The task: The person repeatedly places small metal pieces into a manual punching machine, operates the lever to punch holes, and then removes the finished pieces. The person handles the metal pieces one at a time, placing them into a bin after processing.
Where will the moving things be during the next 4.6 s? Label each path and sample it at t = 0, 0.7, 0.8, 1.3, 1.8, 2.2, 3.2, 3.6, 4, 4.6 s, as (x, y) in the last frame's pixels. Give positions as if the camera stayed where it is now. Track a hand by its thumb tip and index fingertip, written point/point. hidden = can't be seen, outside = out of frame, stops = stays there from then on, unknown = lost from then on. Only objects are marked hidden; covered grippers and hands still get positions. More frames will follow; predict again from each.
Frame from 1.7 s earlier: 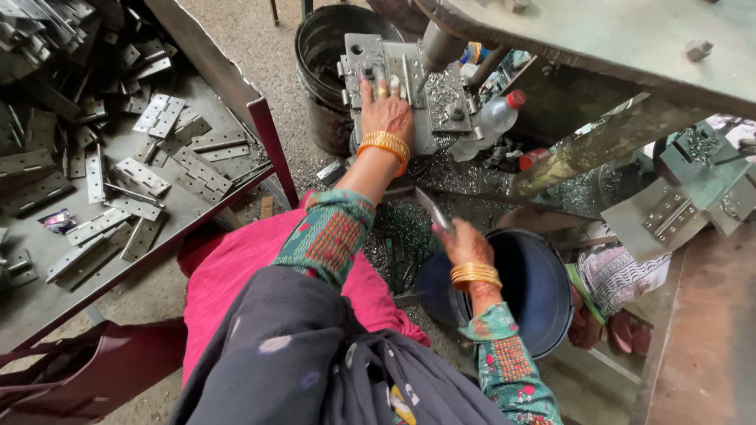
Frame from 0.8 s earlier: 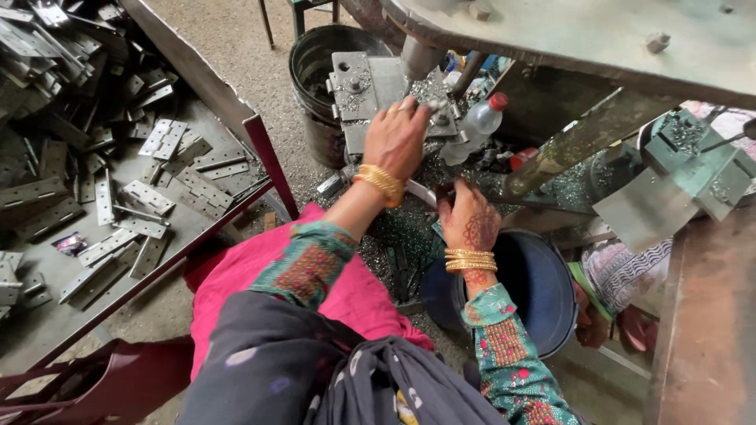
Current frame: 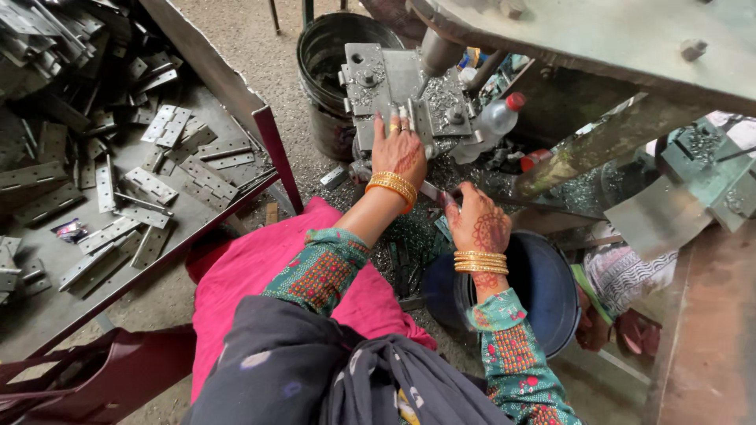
metal lever handle: (433, 194) (426, 218) (432, 204) (428, 217) (425, 216) (429, 219) (427, 218) (418, 218) (413, 196) (424, 189)
steel hinge: (409, 123) (403, 113) (405, 106) (403, 104) (399, 102) (412, 100) (405, 69) (395, 79) stops
steel hinge: (207, 183) (207, 183) (207, 183) (207, 183) (207, 183) (207, 183) (207, 183) (207, 183) (207, 183) (226, 187)
left hand: (416, 141)/(408, 124) (415, 134)/(402, 119) (413, 128)/(402, 113) (405, 126)/(401, 113) (406, 126)/(400, 119) (407, 131)/(406, 125) (401, 95)/(396, 86) (337, 147)/(341, 127) (181, 216)/(158, 201) (225, 186)/(219, 182)
right hand: (445, 197)/(461, 191) (428, 232)/(440, 234) (439, 224)/(450, 224) (431, 231)/(447, 235) (428, 232)/(440, 240) (425, 237)/(434, 242) (422, 233)/(436, 236) (428, 238)/(445, 239) (436, 187)/(454, 192) (442, 187)/(460, 187)

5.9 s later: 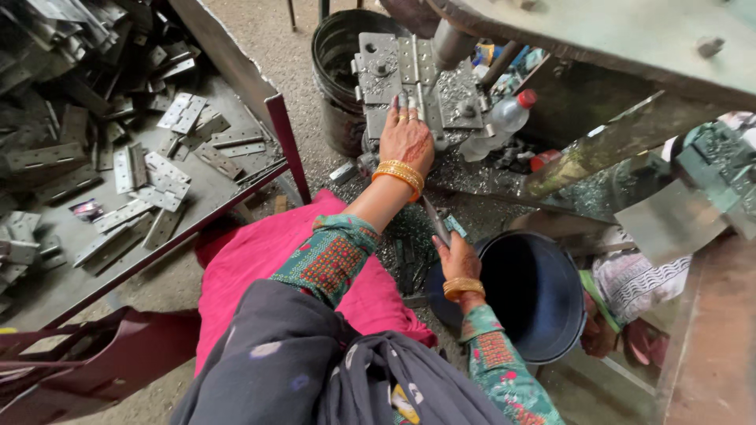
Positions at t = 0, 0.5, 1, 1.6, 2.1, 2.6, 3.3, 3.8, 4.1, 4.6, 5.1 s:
metal lever handle: (436, 220) (442, 208) (433, 217) (434, 220) (436, 211) (430, 218) (434, 187) (441, 188) (441, 191) (443, 194) (439, 199)
steel hinge: (416, 59) (419, 37) (408, 42) hidden hidden hidden hidden hidden hidden hidden hidden
steel hinge: (418, 109) (423, 86) (413, 91) (414, 83) (409, 64) (408, 63) (439, 99) (423, 132) (421, 123) (417, 104) (413, 106)
left hand: (419, 128)/(410, 111) (418, 118)/(413, 106) (417, 115)/(415, 109) (409, 107)/(406, 96) (406, 88)/(402, 74) (410, 90)/(405, 75) (438, 124)/(434, 117) (421, 152)/(415, 144) (424, 140)/(416, 127) (419, 127)/(411, 104) (420, 129)/(408, 111)
right hand: (431, 238)/(446, 242) (437, 230)/(454, 231) (435, 227)/(449, 234) (429, 236)/(445, 241) (431, 230)/(447, 234) (433, 232)/(445, 236) (448, 186)/(466, 186) (454, 184)/(472, 187) (452, 192)/(469, 189) (446, 210)/(464, 213) (444, 215)/(461, 221)

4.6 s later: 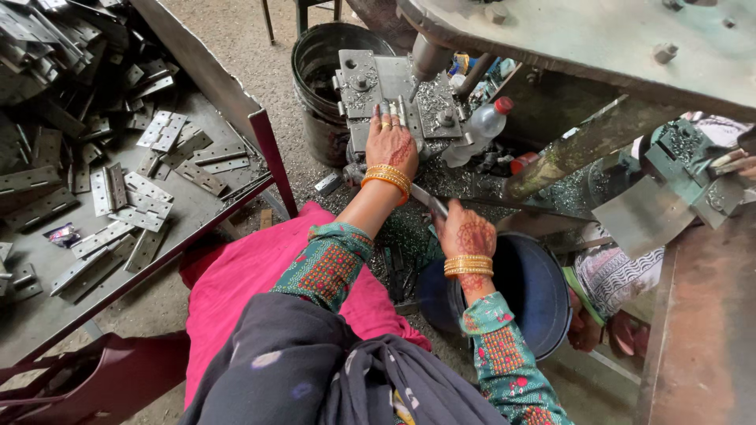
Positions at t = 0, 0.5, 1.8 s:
metal lever handle: (430, 202) (426, 207) (421, 221)
right hand: (434, 217)/(451, 219) (432, 223)/(449, 228) (420, 232)/(437, 239)

